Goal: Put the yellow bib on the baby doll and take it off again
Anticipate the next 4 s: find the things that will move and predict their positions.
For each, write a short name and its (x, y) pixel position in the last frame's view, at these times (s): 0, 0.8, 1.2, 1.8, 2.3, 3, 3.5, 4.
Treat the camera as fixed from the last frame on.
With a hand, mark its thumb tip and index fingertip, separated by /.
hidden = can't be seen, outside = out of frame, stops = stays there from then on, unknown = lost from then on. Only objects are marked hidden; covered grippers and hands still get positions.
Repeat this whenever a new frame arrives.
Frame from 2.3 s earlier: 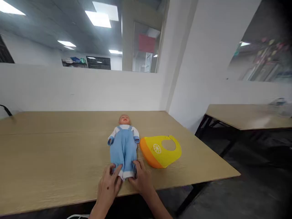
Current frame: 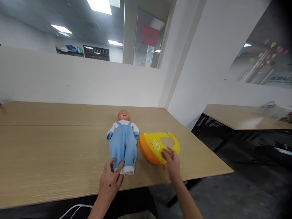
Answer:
yellow bib with orange pocket: (158, 148) (158, 148) (156, 147) (169, 150) (170, 162) (129, 128) (124, 127) (123, 130)
left hand: (118, 170)/(123, 162) (122, 171)/(125, 163) (122, 171)/(125, 162) (130, 162)/(129, 152) (130, 149)/(133, 152) (118, 116)/(110, 117) (115, 116)/(113, 115) (119, 117)/(119, 117)
right hand: (164, 152)/(167, 148) (180, 147)/(182, 147) (168, 137)/(170, 135) (172, 117)/(171, 106) (172, 118)/(171, 105) (143, 108)/(144, 98) (135, 114)/(135, 107) (131, 116)/(132, 112)

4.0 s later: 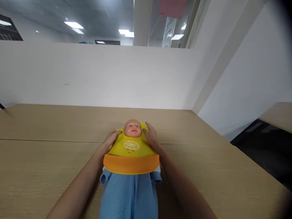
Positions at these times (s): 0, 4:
right hand: (144, 130)/(145, 122) (138, 134)/(136, 131)

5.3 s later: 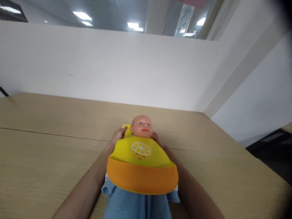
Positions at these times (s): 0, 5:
left hand: (129, 126)/(129, 129) (130, 132)/(130, 131)

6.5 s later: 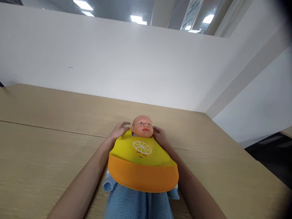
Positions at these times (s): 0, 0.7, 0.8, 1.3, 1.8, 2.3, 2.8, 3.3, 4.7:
yellow bib with orange pocket: (143, 158) (142, 157) (142, 157) (142, 158) (141, 160) (140, 156) (141, 156) (142, 169) (142, 169)
left hand: (131, 128)/(131, 127) (125, 139)/(130, 130) (127, 139)/(130, 132) (127, 140)/(130, 132) (127, 140)/(128, 138) (125, 140)/(127, 136) (116, 153)/(118, 144) (108, 189)/(110, 167) (110, 187)/(111, 167)
right hand: (150, 133)/(146, 130) (159, 142)/(152, 134) (158, 142)/(152, 135) (159, 142)/(153, 136) (159, 144)/(155, 143) (158, 142)/(155, 134) (170, 157)/(166, 155) (171, 205)/(170, 179) (170, 197)/(168, 178)

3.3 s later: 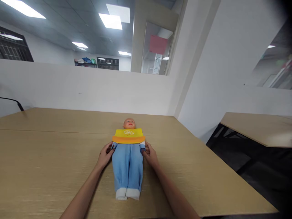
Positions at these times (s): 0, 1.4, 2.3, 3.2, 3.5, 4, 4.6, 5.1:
left hand: (114, 148)/(114, 142) (115, 146)/(114, 143) (118, 198)/(124, 180) (116, 189)/(124, 179) (115, 190)/(124, 179) (113, 192)/(122, 181) (114, 192)/(123, 181) (117, 191)/(123, 181)
right hand: (143, 151)/(143, 142) (143, 149)/(142, 143) (137, 199)/(135, 179) (130, 192)/(129, 184) (130, 192)/(129, 186) stops

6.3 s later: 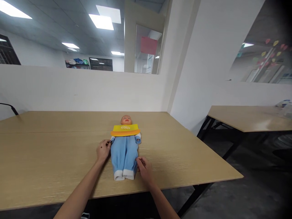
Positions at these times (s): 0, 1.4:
left hand: (110, 142)/(111, 141) (101, 127)/(106, 131)
right hand: (137, 157)/(136, 161) (143, 128)/(140, 131)

